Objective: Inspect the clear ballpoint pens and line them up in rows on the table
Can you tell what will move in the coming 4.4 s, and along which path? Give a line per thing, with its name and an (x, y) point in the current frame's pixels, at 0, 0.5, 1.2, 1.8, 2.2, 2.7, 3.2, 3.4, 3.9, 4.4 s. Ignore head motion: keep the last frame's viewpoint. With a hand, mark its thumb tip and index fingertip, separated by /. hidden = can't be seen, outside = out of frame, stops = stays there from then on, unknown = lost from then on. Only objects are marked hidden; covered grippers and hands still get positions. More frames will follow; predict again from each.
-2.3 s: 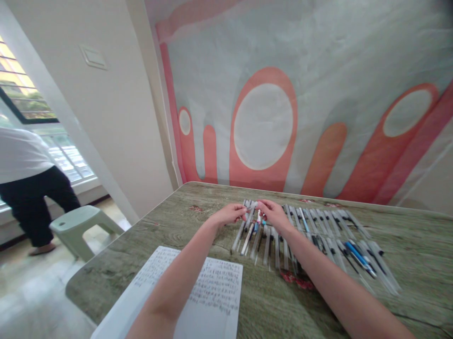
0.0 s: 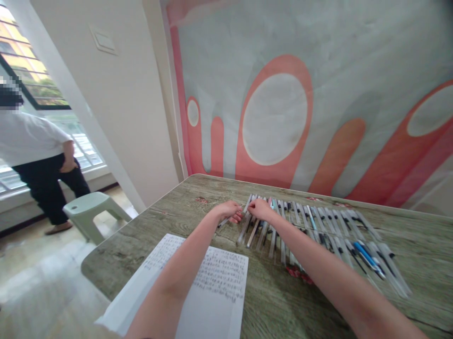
clear ballpoint pen: (228, 218) (231, 217) (225, 213) (223, 212) (225, 212) (246, 200) (233, 219) (233, 220) (233, 219) (238, 198)
left hand: (243, 210)/(243, 213) (247, 208)/(247, 212) (240, 205)/(239, 209) (239, 204)/(238, 207) (240, 203)/(240, 206) (245, 191)/(248, 193) (243, 204)/(244, 209) (244, 205)/(244, 209) (243, 205)/(244, 209) (237, 184)/(239, 185)
right hand: (249, 208)/(249, 213) (249, 203)/(249, 209) (253, 202)/(253, 207) (249, 215)/(247, 216) (251, 207)/(249, 211) (251, 208)/(248, 216) (257, 216)/(250, 212) (256, 217)/(248, 213) (253, 217)/(246, 214) (244, 213)/(242, 221)

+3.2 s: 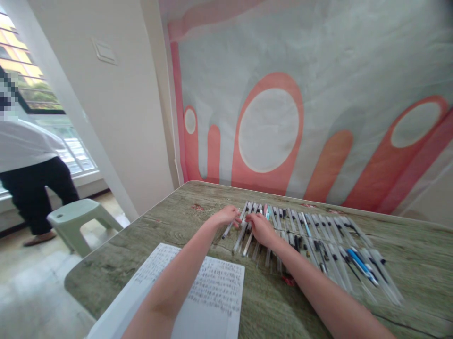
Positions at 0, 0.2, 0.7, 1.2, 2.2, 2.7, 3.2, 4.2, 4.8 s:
clear ballpoint pen: (229, 227) (230, 228) (230, 227) (235, 206) (238, 201) (240, 201) (240, 202) (239, 201) (223, 197)
left hand: (240, 212)/(241, 216) (241, 213)/(241, 217) (240, 213)/(241, 217) (234, 192)/(236, 193) (235, 193)/(233, 192) (235, 194)/(232, 192) (235, 194)/(232, 193) (232, 192)/(228, 194) (219, 189)/(217, 189)
right hand: (254, 224)/(246, 219) (252, 225)/(244, 221) (250, 225)/(243, 222) (240, 221)/(238, 229) (249, 214)/(249, 218) (253, 210)/(247, 218) (251, 212)/(250, 218) (253, 213)/(252, 215) (254, 213)/(253, 218)

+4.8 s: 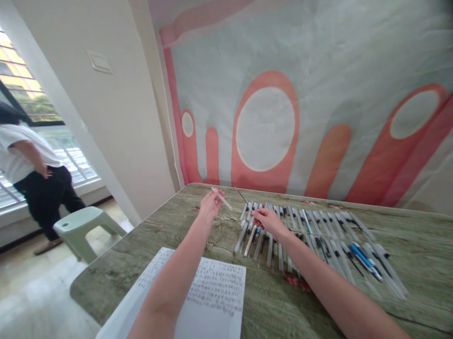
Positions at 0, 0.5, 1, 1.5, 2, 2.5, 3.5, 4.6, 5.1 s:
clear ballpoint pen: (222, 199) (231, 208) (230, 234) (234, 237) (234, 233) stops
thin pen refill: (246, 201) (249, 218) hidden hidden hidden hidden hidden hidden hidden
left hand: (218, 191)/(216, 191) (235, 201)/(234, 200) (238, 227)/(238, 227) (240, 229)/(240, 228) (241, 228)/(239, 228) (239, 223)/(238, 225) (321, 202)/(317, 204) (320, 228)/(318, 226) (321, 229)/(319, 227)
right hand: (254, 214)/(253, 219) (247, 223)/(246, 223) (243, 225)/(242, 224) (246, 225)/(244, 223) (258, 232)/(255, 233) (271, 260)/(267, 261) (289, 244)/(283, 243) (366, 219)/(369, 222) (366, 222)/(370, 225)

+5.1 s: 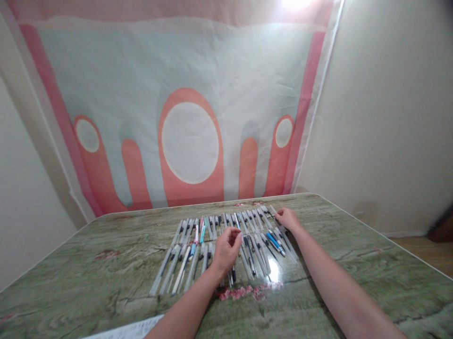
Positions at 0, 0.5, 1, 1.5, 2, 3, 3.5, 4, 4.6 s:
clear ballpoint pen with black tip: (275, 214) (278, 212) (224, 221) (235, 232) (235, 233) (239, 237) (210, 228) (214, 228) (233, 227)
thin black ink refill: hidden hidden hidden hidden hidden (254, 193) (247, 211) (240, 229) hidden
left hand: (241, 237)/(241, 234) (240, 235)/(241, 233) (229, 225)/(234, 223) (237, 229)/(242, 230) (239, 230)/(243, 232) (245, 235)/(250, 234) (209, 228)/(208, 222) (211, 226)/(211, 224) (227, 227)/(230, 229)
right hand: (276, 215)/(279, 216) (278, 211)/(280, 214) (236, 230)/(235, 230) (270, 213)/(276, 218) (275, 215)/(277, 217) (253, 202)/(250, 200) unknown

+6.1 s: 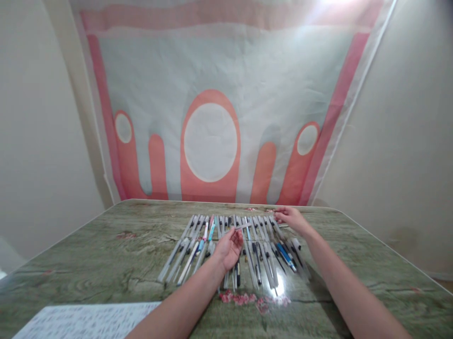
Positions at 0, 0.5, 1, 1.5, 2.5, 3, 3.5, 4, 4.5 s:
right hand: (275, 214)/(275, 213) (255, 225)/(250, 222) (252, 227)/(250, 225) (252, 226)/(249, 225) (252, 224)/(253, 225) (253, 223)/(254, 228) (254, 220)/(256, 233) (253, 223)/(253, 227) (253, 224)/(254, 233)

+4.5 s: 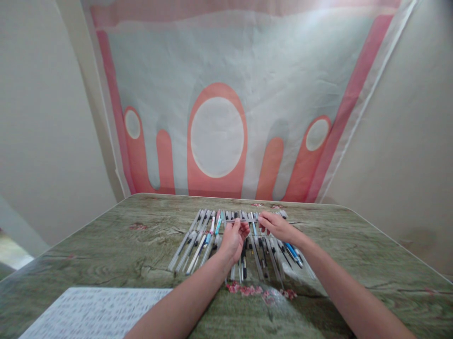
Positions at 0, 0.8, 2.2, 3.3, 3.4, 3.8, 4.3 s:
handwritten paper sheet: (95, 315) (95, 315) hidden (372, 258) (368, 256) (379, 252) (379, 252)
clear ballpoint pen with black tip: (243, 221) (243, 221) (203, 172) (359, 278) (365, 281) (362, 277) (372, 244)
left hand: (240, 219)/(241, 222) (240, 220)/(240, 223) (197, 174)/(203, 177) (348, 263)/(351, 270) (355, 265)/(357, 270) (350, 263)/(353, 266) (370, 278)/(370, 279)

